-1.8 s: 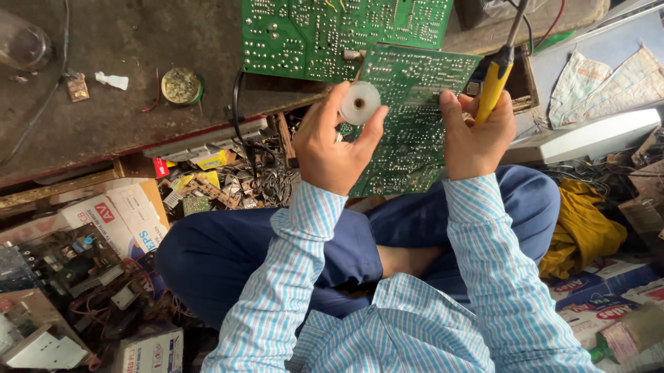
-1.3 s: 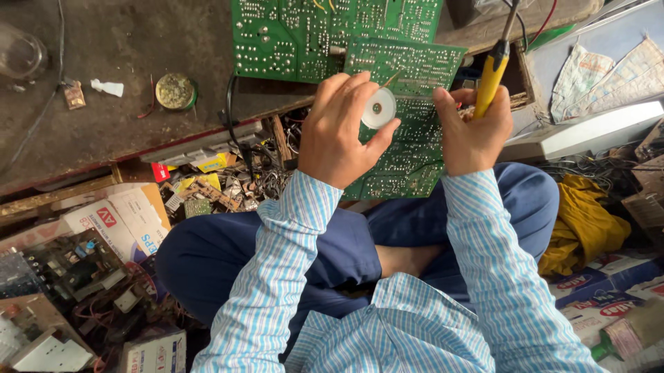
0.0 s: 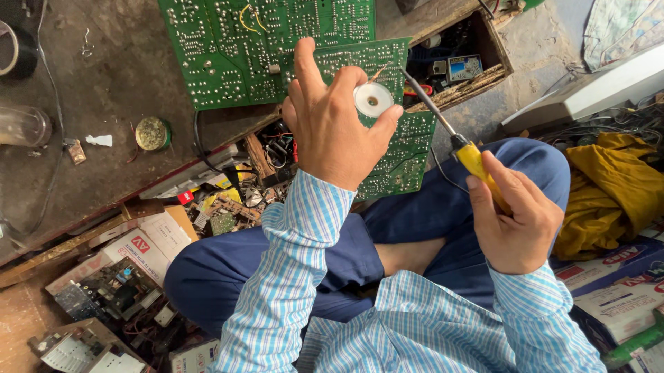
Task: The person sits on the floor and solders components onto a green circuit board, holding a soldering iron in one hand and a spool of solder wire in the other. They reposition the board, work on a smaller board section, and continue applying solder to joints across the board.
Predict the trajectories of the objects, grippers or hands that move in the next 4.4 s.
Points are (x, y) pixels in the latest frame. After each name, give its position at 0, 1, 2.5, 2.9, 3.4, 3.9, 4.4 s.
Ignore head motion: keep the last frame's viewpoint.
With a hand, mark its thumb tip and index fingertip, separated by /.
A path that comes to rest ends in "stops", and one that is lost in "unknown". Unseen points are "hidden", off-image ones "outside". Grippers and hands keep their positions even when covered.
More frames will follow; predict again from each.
yellow-handled soldering iron: (464, 149) (447, 138) (444, 136) (450, 141) (452, 143) (446, 137) (445, 143)
white solder wire spool: (372, 100) (367, 99) (352, 83) (357, 73) (357, 68) stops
left hand: (395, 111)/(361, 83) (390, 109)/(358, 82) (363, 88)/(342, 83) (363, 80)/(351, 72) (365, 73)/(354, 64) (365, 71)/(354, 61) (361, 71)/(356, 58)
right hand: (475, 177)/(489, 153) (458, 163)/(467, 139) (455, 162)/(463, 136) (462, 166)/(471, 143) (465, 171)/(475, 146) (456, 164)/(464, 139) (457, 170)/(465, 146)

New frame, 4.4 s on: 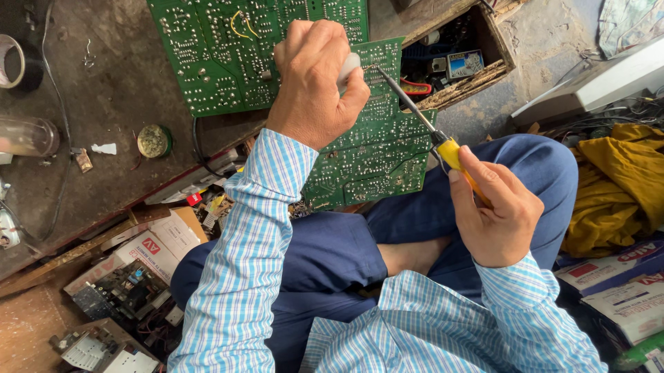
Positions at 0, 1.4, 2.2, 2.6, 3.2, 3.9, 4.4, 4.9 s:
yellow-handled soldering iron: (443, 145) (436, 145) (440, 141) (442, 137) (442, 137) (442, 138) (443, 139) (455, 169)
left hand: (355, 74)/(349, 62) (358, 72)/(348, 62) (357, 76)/(345, 68) (357, 80)/(345, 70) stops
right hand: (456, 172)/(463, 148) (445, 172)/(452, 145) (450, 169)/(456, 142) (454, 162)/(460, 136) (455, 164)/(461, 139) (455, 165)/(461, 138) (455, 165)/(462, 138) (469, 193)/(476, 165)

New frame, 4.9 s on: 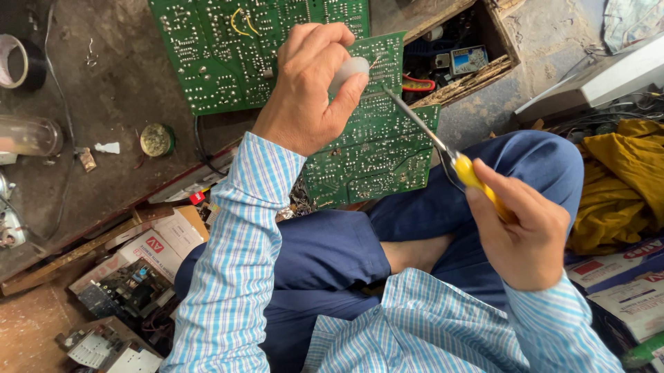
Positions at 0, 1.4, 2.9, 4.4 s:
yellow-handled soldering iron: (459, 166) (481, 43) (473, 146) (442, 137)
white solder wire spool: (352, 73) (358, 88) (349, 68) (349, 68)
left hand: (360, 81)/(345, 70) (367, 102)/(352, 85) (358, 73)/(347, 64) (358, 74)/(348, 62)
right hand: (473, 190)/(480, 162) (424, 82)/(451, 75) (474, 172)/(491, 143) (451, 166)/(457, 136)

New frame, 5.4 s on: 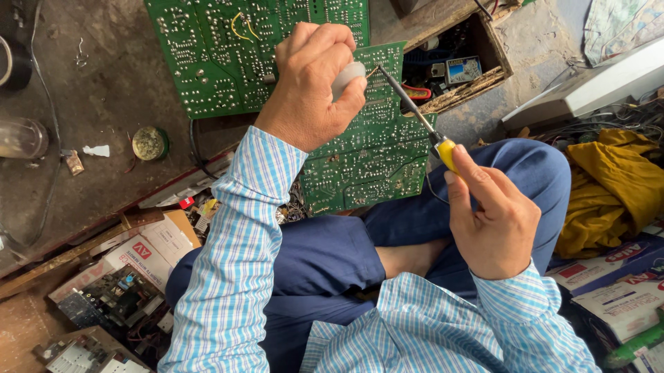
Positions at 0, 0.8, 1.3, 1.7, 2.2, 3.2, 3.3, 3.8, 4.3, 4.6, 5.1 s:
yellow-handled soldering iron: (442, 146) (476, 157) (468, 117) (472, 113) (489, 118) (435, 86) (436, 81) (437, 78) (437, 79) (436, 78) (430, 87)
white solder wire spool: (350, 78) (348, 80) (341, 93) (316, 124) (353, 101) (101, 176) (116, 167) (139, 146) (138, 145) (142, 137) (123, 137)
left hand: (358, 83)/(347, 75) (354, 86)/(343, 80) (349, 99)/(336, 91) (335, 129)/(323, 120) (360, 107)/(343, 98) (94, 162)/(113, 166) (106, 160)/(124, 170) (132, 136)/(145, 151) (130, 134)/(141, 153) (133, 124)/(145, 144) (127, 116)/(133, 135)
right hand: (451, 173)/(457, 142) (471, 186)/(486, 159) (426, 138)/(447, 144) (428, 138)/(450, 142) (439, 141)/(462, 141) (384, 128)/(413, 112) (383, 127)/(413, 111) (388, 125)/(416, 113) (386, 125)/(414, 112) (383, 125)/(413, 113) (381, 125)/(408, 113)

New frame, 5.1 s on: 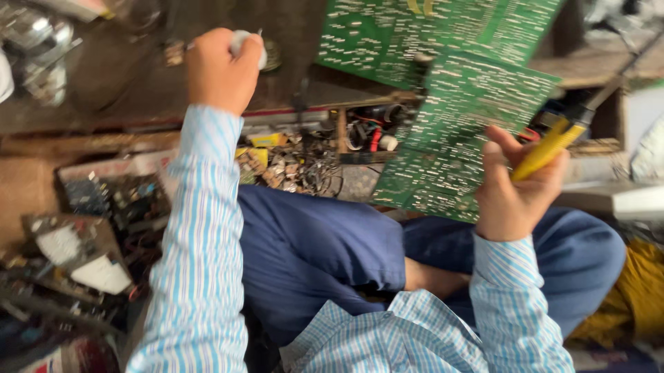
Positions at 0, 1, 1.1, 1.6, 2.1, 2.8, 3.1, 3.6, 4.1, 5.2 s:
small green circuit board: (462, 137) (487, 145) stops
yellow-handled soldering iron: (566, 131) (543, 217) (539, 218) (519, 208) (516, 199) (505, 195) stops
white solder wire spool: (250, 50) (484, 112) (485, 110) (489, 105) (489, 102) (491, 103) stops
left hand: (266, 32)/(257, 52) (490, 119)/(473, 113) (492, 118)/(475, 111) (498, 112)/(484, 104) (500, 109)/(486, 100) (501, 111)/(489, 99) (501, 112)/(490, 99) (499, 113)/(488, 99) (499, 114)/(490, 100) (497, 119)/(486, 105)
right hand: (493, 146)/(528, 145) (533, 239)/(549, 215) (528, 241)/(552, 218) (512, 235)/(533, 213) (510, 224)/(530, 202) (499, 223)/(516, 197) (498, 223)/(513, 198) stops

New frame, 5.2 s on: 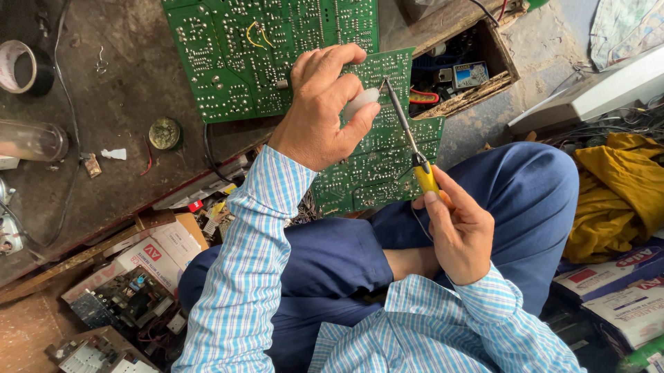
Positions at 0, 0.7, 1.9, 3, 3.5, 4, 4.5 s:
small green circuit board: (377, 133) (377, 132) (376, 132) (357, 131) (355, 133) (369, 133) (379, 131)
yellow-handled soldering iron: (422, 169) (421, 168) (421, 167) (443, 77) (445, 78) (444, 76) (456, 168)
white solder wire spool: (363, 102) (365, 101) (364, 100) (192, 209) (71, 298) (360, 93) (363, 92)
left hand: (372, 109)/(357, 101) (374, 110)/(358, 102) (372, 111)/(354, 105) (194, 213)/(187, 210) (89, 297)/(88, 284) (364, 101)/(345, 102) (373, 97)/(356, 97)
right hand: (430, 198)/(432, 168) (429, 196)/(431, 166) (429, 196)/(430, 166) (391, 108)/(423, 105) (391, 110)/(424, 103) (392, 111)/(426, 103) (455, 190)/(470, 161)

